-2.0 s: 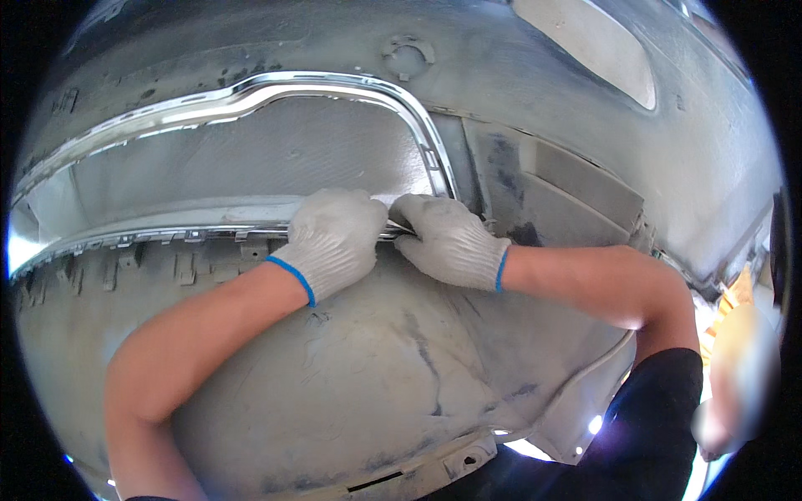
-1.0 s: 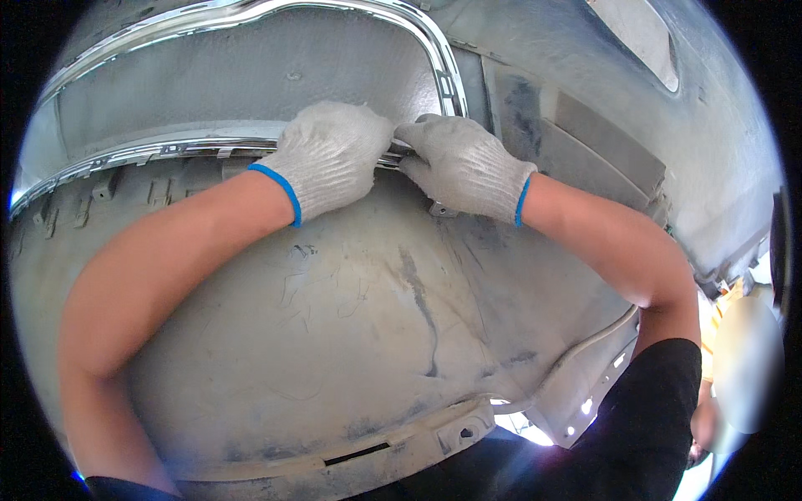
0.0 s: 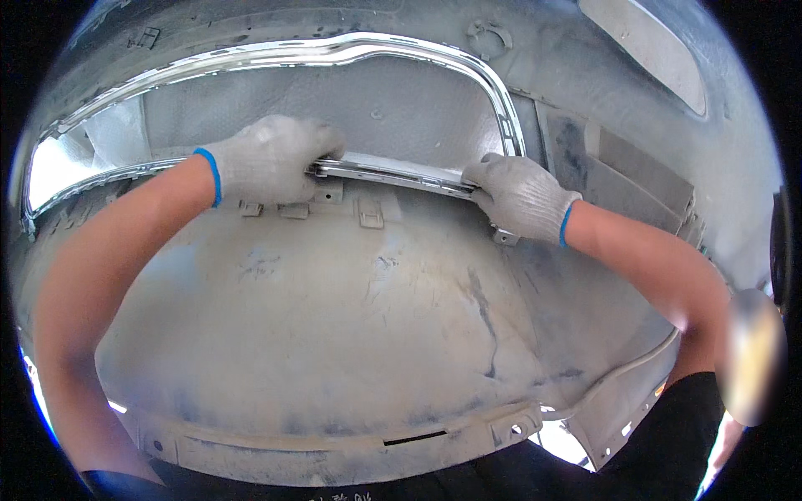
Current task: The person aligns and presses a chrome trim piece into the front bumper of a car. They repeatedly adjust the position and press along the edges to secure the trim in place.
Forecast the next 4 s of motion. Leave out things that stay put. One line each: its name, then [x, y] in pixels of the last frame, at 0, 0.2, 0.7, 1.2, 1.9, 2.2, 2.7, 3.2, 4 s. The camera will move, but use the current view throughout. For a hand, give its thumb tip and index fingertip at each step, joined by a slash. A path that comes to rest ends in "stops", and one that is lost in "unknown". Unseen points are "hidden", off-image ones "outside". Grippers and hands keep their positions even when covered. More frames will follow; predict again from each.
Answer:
chrome grille trim frame: [226, 59] [224, 59] [244, 54] [263, 48] [260, 47] [266, 48] [239, 57] [220, 68] [215, 66]
left hand: [307, 184]/[324, 156] [293, 174]/[302, 156] [337, 194]/[347, 156] [499, 182]/[475, 164] [498, 115]/[497, 121] [492, 91]/[499, 102] [494, 113]/[493, 118] [500, 109]/[491, 120] [280, 41]/[323, 37]
right hand: [478, 196]/[483, 186] [478, 196]/[480, 184] [573, 217]/[570, 198] [517, 220]/[524, 229] [515, 224]/[516, 239] [520, 229]/[511, 246] [515, 231]/[516, 253] [515, 238]/[521, 252] [419, 74]/[416, 115]

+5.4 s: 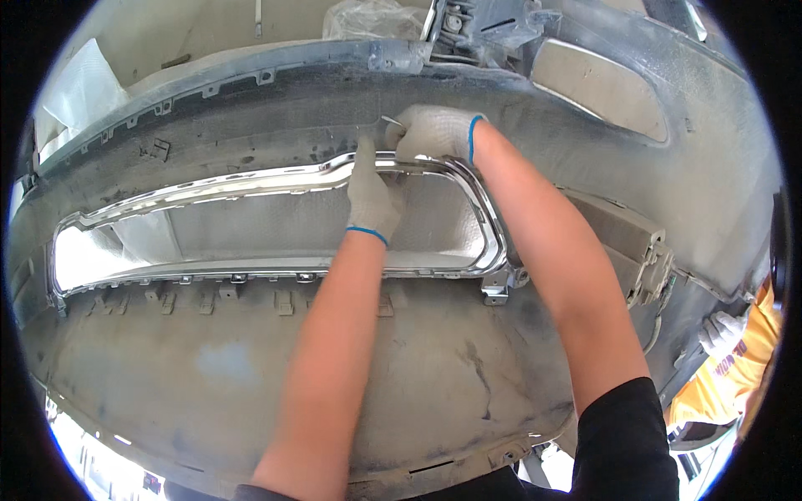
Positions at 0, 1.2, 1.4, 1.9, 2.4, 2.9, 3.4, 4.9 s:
chrome grille trim frame: [244, 183] [223, 192] [219, 191] [218, 191] [220, 189] [224, 185] [236, 186] [242, 185]
small metal pry tool: [392, 120] [419, 136] [420, 162] [413, 164] hidden hidden hidden [452, 145]
left hand: [358, 142]/[378, 137] [364, 177]/[368, 145] [359, 178]/[366, 155] [363, 177]/[371, 151] [380, 172]/[381, 145] [377, 172]/[385, 148] [368, 168]/[382, 138] [377, 146]/[398, 150]
right hand: [406, 162]/[405, 162] [438, 155]/[434, 147] [441, 175]/[440, 166] [433, 173]/[433, 165] [407, 179]/[412, 178] [420, 160]/[421, 154] [426, 158]/[431, 151] [454, 165]/[464, 144]

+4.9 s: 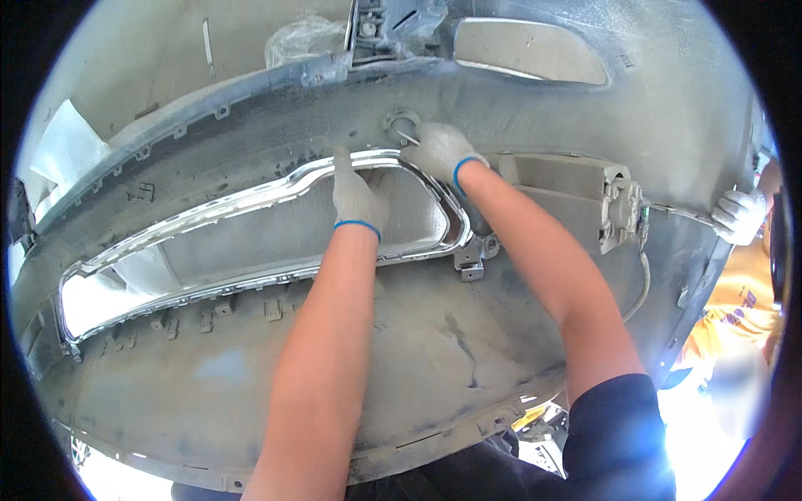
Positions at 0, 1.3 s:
small metal pry tool: [407, 138] [361, 142]
left hand: [338, 152]/[359, 153] [320, 151]/[343, 138]
right hand: [411, 155]/[419, 135] [379, 148]/[383, 148]

